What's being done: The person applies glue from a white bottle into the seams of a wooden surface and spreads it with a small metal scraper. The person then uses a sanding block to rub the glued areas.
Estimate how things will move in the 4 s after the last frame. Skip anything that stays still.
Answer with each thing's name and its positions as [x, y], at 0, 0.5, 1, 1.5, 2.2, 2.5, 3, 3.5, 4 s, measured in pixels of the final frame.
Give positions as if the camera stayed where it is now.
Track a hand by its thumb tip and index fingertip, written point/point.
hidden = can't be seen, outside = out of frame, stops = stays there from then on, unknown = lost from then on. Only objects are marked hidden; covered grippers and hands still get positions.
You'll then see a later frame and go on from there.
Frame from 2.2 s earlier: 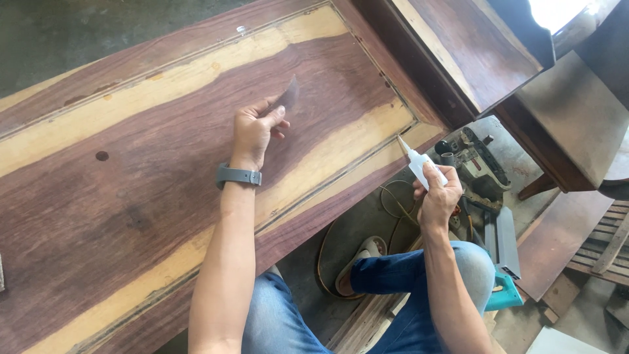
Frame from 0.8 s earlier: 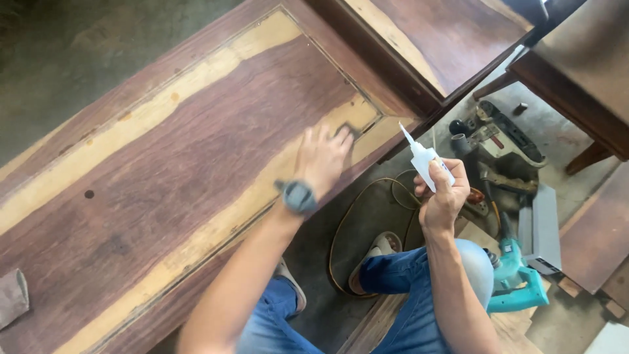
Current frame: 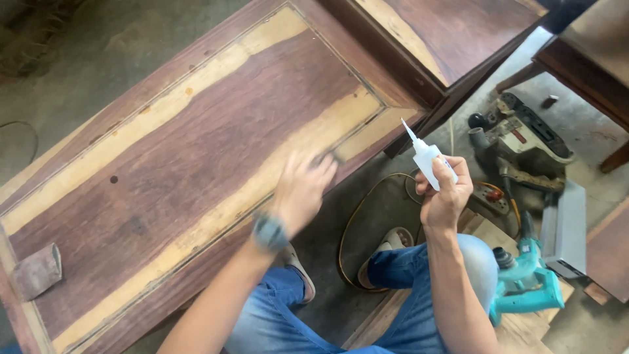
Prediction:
white glue bottle: [430, 162] [422, 161] [425, 161] [425, 161] [408, 161] [395, 158] [380, 159] stops
small dark sandpaper strip (scraper): [327, 159] [326, 147] [329, 156] [328, 154] [342, 124] [300, 162] [262, 149] stops
left hand: [321, 180]/[337, 164] [314, 167]/[330, 153] [326, 183]/[336, 163] [320, 179]/[332, 161] [334, 142]/[346, 128] [280, 200]/[305, 176] [260, 182]/[267, 155] stops
right hand: [439, 159]/[434, 158] [433, 160]/[429, 161] [437, 158]/[432, 162] [437, 160]/[432, 164] [411, 163]/[413, 158] [394, 155]/[396, 153] [373, 156]/[380, 155] stops

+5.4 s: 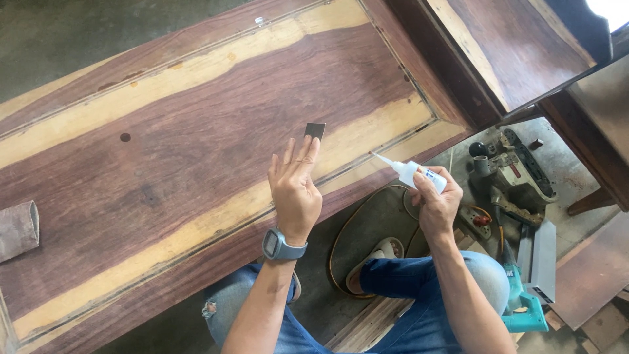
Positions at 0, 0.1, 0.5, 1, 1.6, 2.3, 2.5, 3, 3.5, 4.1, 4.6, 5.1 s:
white glue bottle: [417, 175] [411, 178] [399, 183] [385, 190] [449, 165] [445, 167] [451, 171] [401, 192] [360, 207] [326, 219] [235, 222] [256, 208]
small dark sandpaper strip (scraper): [313, 133] [312, 131] [239, 114] [188, 133] [221, 132] [307, 130] [349, 169] [250, 125] [160, 153] outside outside outside
left hand: [304, 168]/[320, 143] [304, 167]/[319, 142] [253, 158]/[249, 127] [206, 160]/[179, 137] [230, 159]/[209, 132] [285, 173]/[313, 148] [324, 216]/[354, 184] [246, 160]/[257, 134] [173, 192]/[156, 165] outside/[8, 350] outside outside
right hand: [415, 172]/[415, 170] [410, 176]/[410, 174] [399, 181]/[399, 178] [385, 193]/[385, 185] [453, 160]/[451, 164] [453, 165]/[448, 168] [459, 170]/[452, 171] [399, 190]/[397, 186] [361, 218]/[365, 200] [322, 230]/[325, 205] [229, 230]/[233, 211] [253, 216]/[255, 199]

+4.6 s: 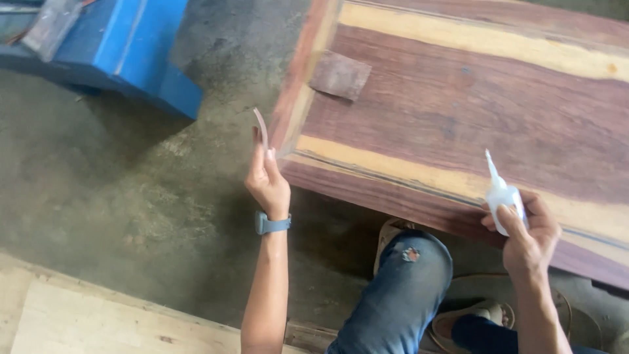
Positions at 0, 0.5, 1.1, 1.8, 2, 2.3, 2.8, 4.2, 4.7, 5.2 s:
white glue bottle: [504, 206] [507, 206] [386, 156] [406, 107] [416, 102] [377, 126] [355, 128] [353, 131] [378, 116] [405, 147]
small dark sandpaper strip (scraper): [262, 131] [263, 173] [233, 131] [281, 158] [278, 151] stops
left hand: [266, 153]/[258, 133] [265, 208]/[266, 184] [244, 158]/[232, 137] [283, 195]/[286, 160] [275, 181]/[284, 154] [279, 184]/[285, 156] stops
right hand: [500, 208]/[503, 195] [504, 210]/[508, 198] [388, 157]/[390, 140] [406, 110]/[412, 102] [414, 101]/[422, 97] [378, 127]/[378, 117] [354, 129]/[353, 123] [347, 135]/[350, 126] [380, 126]/[382, 105] [408, 153]/[404, 134]

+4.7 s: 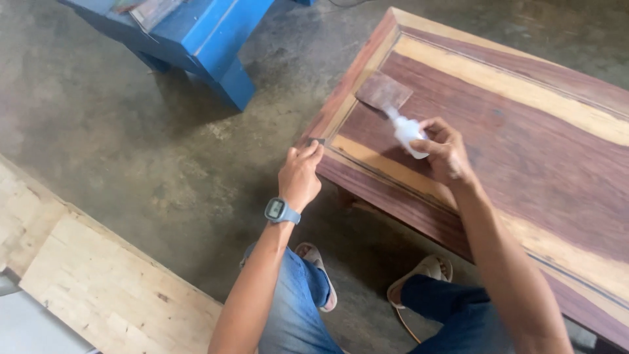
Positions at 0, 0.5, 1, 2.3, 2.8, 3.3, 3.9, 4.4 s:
white glue bottle: [410, 135] [428, 166] [590, 160] [565, 148] [552, 94] [540, 89] stops
small dark sandpaper strip (scraper): [316, 144] [316, 144] [316, 145] [322, 152] [413, 150] stops
left hand: [310, 169]/[320, 147] [311, 170]/[321, 149] [306, 171]/[321, 150] [309, 177]/[325, 160] [389, 171]/[413, 158] stops
right hand: [410, 143]/[416, 126] [430, 171]/[430, 154] [561, 160]/[608, 154] [539, 153]/[587, 145] [546, 88]/[553, 89] [534, 79]/[542, 87] [532, 79]/[541, 86] [537, 85]/[546, 87]

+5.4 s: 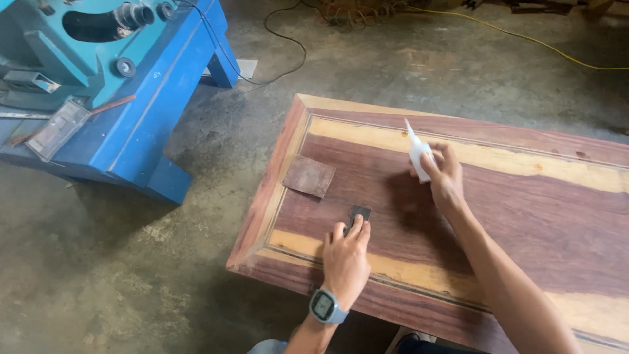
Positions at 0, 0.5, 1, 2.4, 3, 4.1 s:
white glue bottle: [422, 157] [372, 125] [366, 125] [371, 127] [388, 131] [430, 139]
right hand: [422, 156]/[426, 148] [366, 124]/[370, 123] [359, 124]/[363, 123] [362, 125]/[367, 127] [380, 126]/[382, 136] [424, 136]/[426, 139]

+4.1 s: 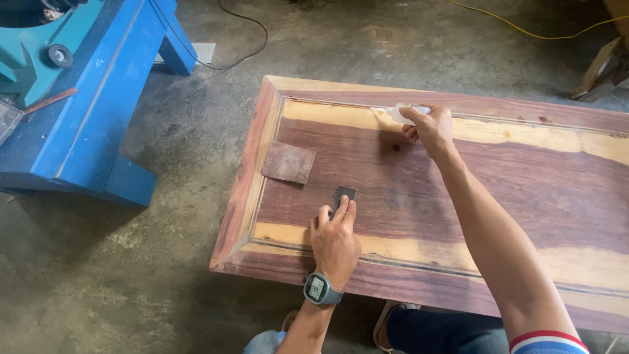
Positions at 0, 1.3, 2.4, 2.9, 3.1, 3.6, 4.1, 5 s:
white glue bottle: [408, 114] outside [497, 200] stops
small dark sandpaper strip (scraper): [344, 198] hidden [308, 259] [378, 196] [370, 188] [267, 207] [263, 137] [264, 103]
folded brown sandpaper pad: [288, 163] [288, 163] [288, 163] [288, 163] [297, 164] [191, 227] [224, 229] [316, 265]
right hand: [403, 111]/[405, 114] outside [476, 223]/[523, 207] [368, 202]/[368, 183] [363, 200]/[367, 186] [276, 214]/[270, 204] [291, 157]/[263, 138] [290, 119]/[267, 110]

